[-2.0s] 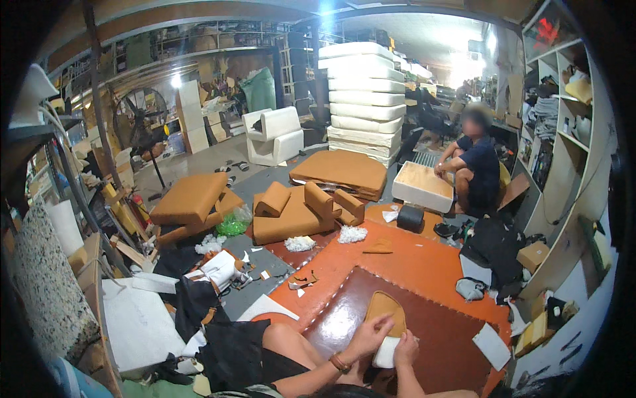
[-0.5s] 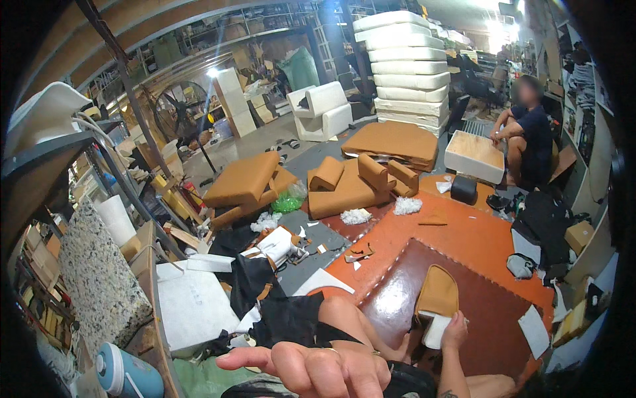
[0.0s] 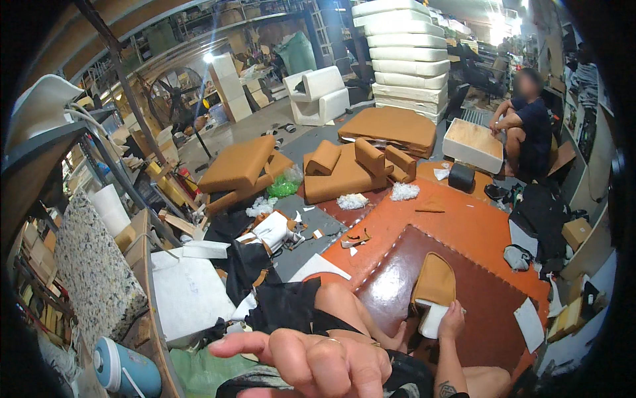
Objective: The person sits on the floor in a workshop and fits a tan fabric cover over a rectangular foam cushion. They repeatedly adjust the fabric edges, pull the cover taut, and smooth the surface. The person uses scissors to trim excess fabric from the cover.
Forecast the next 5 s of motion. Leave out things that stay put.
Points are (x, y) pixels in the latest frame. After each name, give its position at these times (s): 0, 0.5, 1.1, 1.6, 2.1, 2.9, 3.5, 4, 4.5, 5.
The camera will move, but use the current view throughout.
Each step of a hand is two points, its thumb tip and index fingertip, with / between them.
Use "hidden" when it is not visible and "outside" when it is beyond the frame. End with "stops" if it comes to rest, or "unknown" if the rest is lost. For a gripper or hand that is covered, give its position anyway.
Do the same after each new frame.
left hand: outside/(211, 348) outside/(218, 327) (249, 395)/(222, 321) (254, 390)/(224, 323) (258, 384)/(237, 305) (240, 339)/(259, 276) (294, 235)/(310, 210) (303, 299)/(309, 307) (305, 309)/(309, 318) (306, 309)/(311, 318)

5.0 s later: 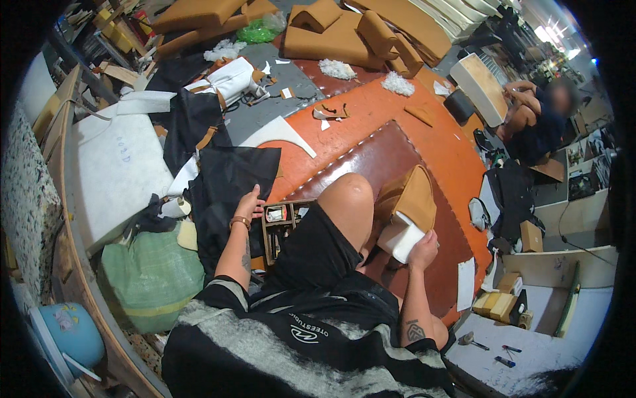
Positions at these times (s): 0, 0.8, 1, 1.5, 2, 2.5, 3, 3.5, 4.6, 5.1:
left hand: (258, 184)/(260, 194) (252, 177)/(254, 183) (250, 147)/(257, 150) (391, 216)/(390, 201) (384, 208)/(386, 188) (375, 205)/(375, 195) (375, 204)/(372, 198) (381, 210)/(376, 198) (387, 212)/(380, 211) (380, 228)/(377, 220)
right hand: (429, 231)/(430, 229) (428, 232)/(426, 230) (423, 230)/(423, 227) (408, 243)/(413, 232) (408, 239)/(415, 229) (407, 245)/(411, 237) (382, 260)/(418, 234) (385, 258)/(420, 233) (394, 238)/(428, 227) (399, 248)/(420, 237)

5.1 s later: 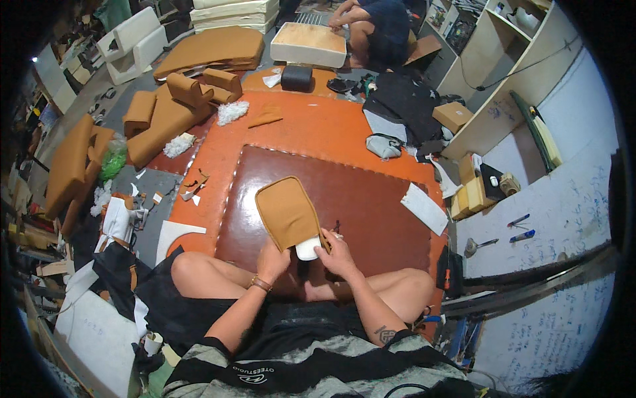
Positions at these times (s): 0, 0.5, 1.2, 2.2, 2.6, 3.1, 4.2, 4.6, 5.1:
foam cushion with tan fabric cover: (289, 214) (286, 214) (292, 217) (280, 225) (293, 211) (314, 199) (305, 208) (300, 204) (297, 205)
left hand: (284, 247)/(277, 242) (275, 244)/(268, 236) (276, 248)/(269, 242) (271, 232)/(251, 221) (251, 221)/(263, 215) (296, 247)/(296, 223) (302, 234)/(285, 220) (289, 228)/(277, 218) (280, 229)/(273, 220)
right hand: (314, 248)/(325, 223) (310, 258)/(317, 233) (309, 256)/(320, 246) (304, 257)/(310, 250) (370, 207)/(343, 207) (318, 222)/(317, 219) (315, 235)/(317, 231) (298, 246)/(301, 229) (290, 251)/(294, 238)

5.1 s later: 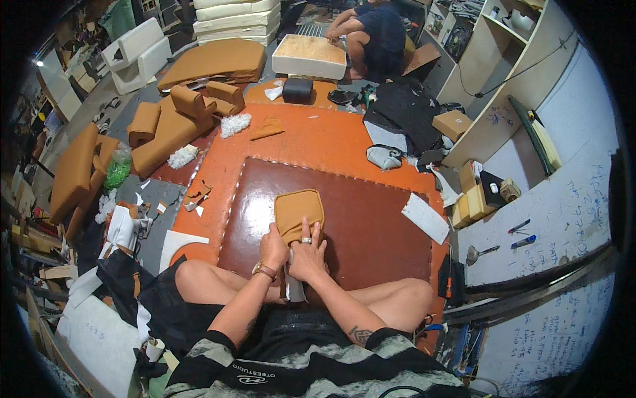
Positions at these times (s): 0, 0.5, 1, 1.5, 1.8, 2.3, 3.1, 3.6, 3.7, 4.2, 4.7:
left hand: (282, 239)/(276, 231) (288, 240)/(285, 232) (285, 209)/(288, 214) (290, 216)/(294, 223) (288, 217)/(293, 222) (292, 236)/(287, 230) (291, 256)/(286, 246) (284, 246)/(279, 224) (281, 243)/(277, 223) (284, 245)/(281, 234) (294, 253)/(290, 243)
right hand: (292, 261)/(296, 248) (290, 257)/(302, 246) (288, 249)/(295, 237) (289, 258)/(291, 241) (293, 259)/(292, 249) (299, 259)/(298, 254) (321, 246)/(333, 230) (309, 247)/(305, 224) (307, 247)/(299, 228) (313, 245)/(314, 231) (329, 242)/(334, 233)

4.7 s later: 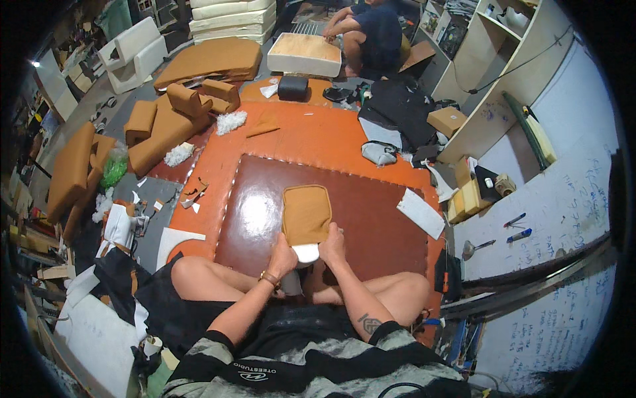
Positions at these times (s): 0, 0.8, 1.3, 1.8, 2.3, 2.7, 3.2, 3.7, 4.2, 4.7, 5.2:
foam cushion with tan fabric cover: (306, 216) (311, 223) (312, 223) (311, 233) (309, 231) (308, 228) (309, 233) (309, 236) (313, 236) (332, 258) (318, 234)
left hand: (291, 248)/(287, 239) (312, 267)/(295, 253) (311, 266)/(293, 258) (305, 265)/(291, 266) (295, 265)/(293, 253) (299, 262)/(294, 257) (301, 261)/(295, 257) (287, 213)/(285, 209) (295, 207)/(300, 213) (281, 244)/(283, 252) (272, 210)/(280, 211)
right hand: (326, 238)/(330, 229) (318, 268)/(327, 230) (334, 247)/(340, 236) (335, 265)/(339, 261) (319, 266)/(319, 237) (322, 260)/(316, 235) (330, 271)/(335, 269) (320, 224)/(331, 206) (295, 255)/(308, 223) (350, 253)/(377, 243) (354, 235)/(341, 236)

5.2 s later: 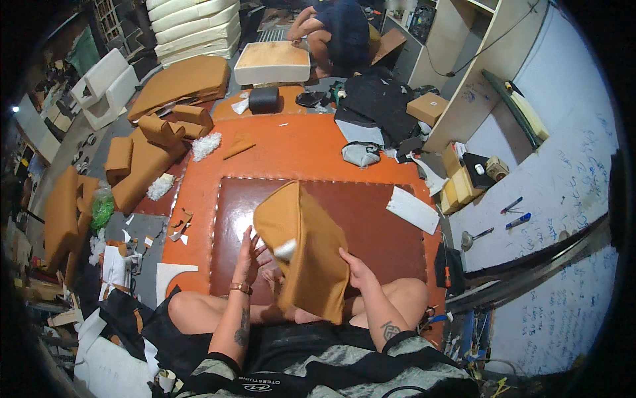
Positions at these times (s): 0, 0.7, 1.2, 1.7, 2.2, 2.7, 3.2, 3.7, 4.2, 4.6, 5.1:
foam cushion with tan fabric cover: (303, 251) (275, 255) (275, 252) (269, 252) (267, 254) (278, 251) (280, 240) (280, 248) (277, 248) (279, 249) (288, 241)
left hand: (252, 236)/(261, 234) (262, 261)/(250, 258) (289, 285)/(272, 251) (278, 282)/(278, 275) (275, 279)/(278, 276) (267, 282)/(261, 270) (267, 264)/(267, 257) (278, 277)/(274, 267) (288, 278)/(289, 273) (287, 278)/(288, 267) (290, 270)/(288, 264)
right hand: (339, 247)/(327, 248) (291, 251)/(295, 238) (309, 263)/(307, 249) (312, 272)/(305, 262) (298, 289)/(302, 270) (304, 278)/(308, 260) (292, 269)/(282, 236) (301, 269)/(295, 239) (314, 273)/(311, 259) (312, 274)/(311, 259) (323, 257)/(321, 238)

